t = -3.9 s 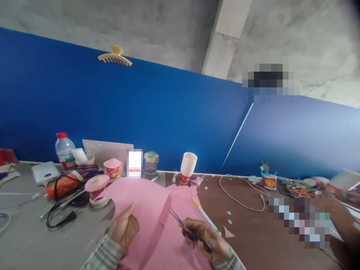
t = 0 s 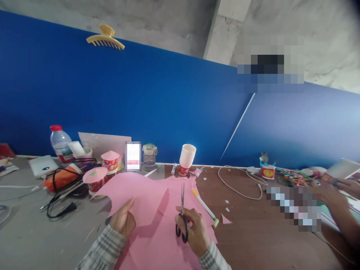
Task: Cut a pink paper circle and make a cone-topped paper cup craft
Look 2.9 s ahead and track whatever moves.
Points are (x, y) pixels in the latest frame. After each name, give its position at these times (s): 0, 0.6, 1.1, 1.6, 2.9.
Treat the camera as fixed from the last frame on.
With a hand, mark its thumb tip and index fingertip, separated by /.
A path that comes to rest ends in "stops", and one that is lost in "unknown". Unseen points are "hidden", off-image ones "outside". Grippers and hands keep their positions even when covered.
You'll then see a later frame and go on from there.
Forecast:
black-handled scissors: (182, 216) (167, 232) (168, 223) stops
left hand: (132, 198)/(136, 193) (130, 197)/(134, 191) (137, 201)/(145, 200) (141, 202)/(149, 200) (143, 203)/(153, 199)
right hand: (174, 217)/(177, 208) (161, 235)/(157, 237) (161, 231)/(159, 238) (164, 226)/(161, 239) (162, 224)/(163, 235)

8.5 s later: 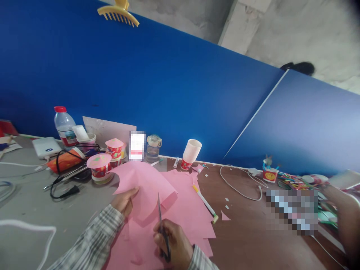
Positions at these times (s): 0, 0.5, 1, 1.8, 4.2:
left hand: (138, 187)/(136, 180) (142, 192)/(140, 183) (143, 191)/(141, 185) (141, 191)/(142, 187) unknown
right hand: (153, 237)/(155, 233) (153, 235)/(155, 231) (154, 238)/(154, 231) (154, 242)/(153, 237) (154, 232)/(156, 223)

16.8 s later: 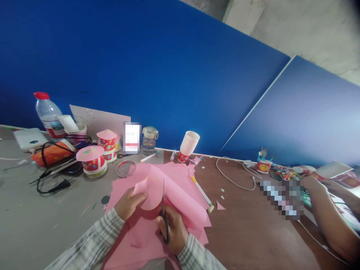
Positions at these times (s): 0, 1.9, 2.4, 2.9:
left hand: (149, 194)/(152, 193) (140, 193)/(145, 185) (136, 191)/(150, 182) (154, 194)/(154, 200)
right hand: (154, 220)/(158, 221) (150, 227)/(153, 222) (156, 218)/(156, 218) (151, 221)/(153, 219)

